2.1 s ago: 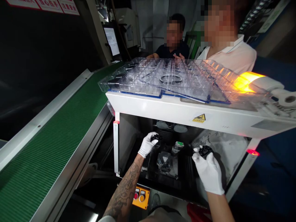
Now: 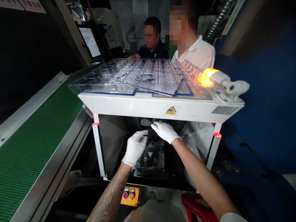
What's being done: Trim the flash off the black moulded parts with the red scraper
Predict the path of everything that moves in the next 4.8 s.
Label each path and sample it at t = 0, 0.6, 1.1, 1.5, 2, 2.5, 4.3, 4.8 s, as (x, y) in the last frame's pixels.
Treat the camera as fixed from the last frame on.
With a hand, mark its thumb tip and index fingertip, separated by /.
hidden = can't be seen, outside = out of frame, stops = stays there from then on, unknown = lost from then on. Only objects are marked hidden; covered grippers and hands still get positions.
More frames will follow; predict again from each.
left hand: (145, 138)/(148, 132) (108, 197)/(110, 190) outside outside outside unknown
right hand: (153, 126)/(154, 127) (142, 129)/(148, 132) (126, 137)/(136, 137) (154, 130)/(159, 134) (130, 137)/(141, 137) outside/(113, 220) unknown

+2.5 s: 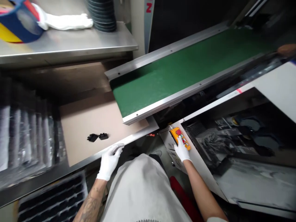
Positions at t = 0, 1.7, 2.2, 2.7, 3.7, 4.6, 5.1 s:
black moulded plastic part: (92, 138) hidden hidden (70, 140) (108, 130) (87, 140) (99, 138)
red-handled scraper: (152, 135) hidden hidden (134, 141) (137, 150) hidden hidden

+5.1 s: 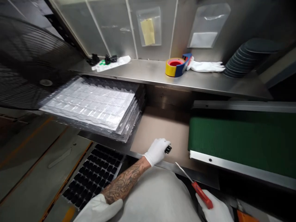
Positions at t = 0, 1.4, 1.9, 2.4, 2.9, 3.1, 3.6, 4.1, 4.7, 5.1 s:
black moulded plastic part: (168, 149) (165, 165) (163, 166) (165, 160) (171, 156) (170, 154) (169, 157) (167, 157) (163, 148) (163, 148)
red-handled scraper: hidden (195, 190) (202, 190) (207, 189) (201, 186) (200, 185) (199, 181) (200, 181) (206, 184) (203, 177)
left hand: (166, 149)/(170, 148) (162, 161)/(167, 164) (164, 171)/(173, 168) (171, 170)/(175, 163) (173, 161)/(171, 154) (171, 159)/(169, 154) (170, 161)/(169, 158) (165, 157)/(170, 154) (164, 146)/(165, 144) (166, 151)/(166, 146)

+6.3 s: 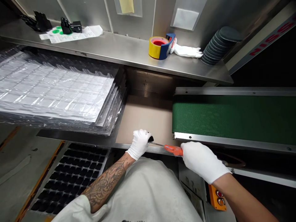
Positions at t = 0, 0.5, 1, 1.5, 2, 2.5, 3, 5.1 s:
black moulded plastic part: (151, 139) (149, 139) (148, 139) (149, 138) (144, 142) (148, 137) (148, 138) (180, 153)
red-handled scraper: (171, 149) (171, 145) (178, 151) (178, 155) (176, 159) (178, 151) (182, 146) hidden
left hand: (149, 139)/(150, 137) (149, 140)/(150, 137) (147, 134)/(151, 134) (153, 138)/(154, 136) (147, 138)/(148, 135) (149, 135)/(150, 133) (150, 140)/(150, 133) (183, 152)/(189, 150)
right hand: (191, 153)/(188, 155) (189, 151)/(188, 154) (190, 161)/(188, 165) (195, 163)/(190, 165) (192, 163)/(188, 162) (193, 157)/(190, 159) (189, 154)/(191, 159) unknown

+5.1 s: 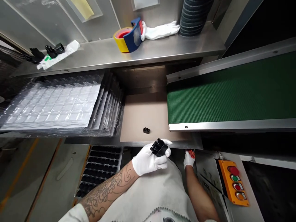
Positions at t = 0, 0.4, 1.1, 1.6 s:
black moulded plastic part: (159, 147) (156, 148) (115, 147) (102, 154)
left hand: (162, 146)/(170, 143) (159, 147)/(168, 142) (116, 145)/(113, 158) (100, 148)/(101, 167)

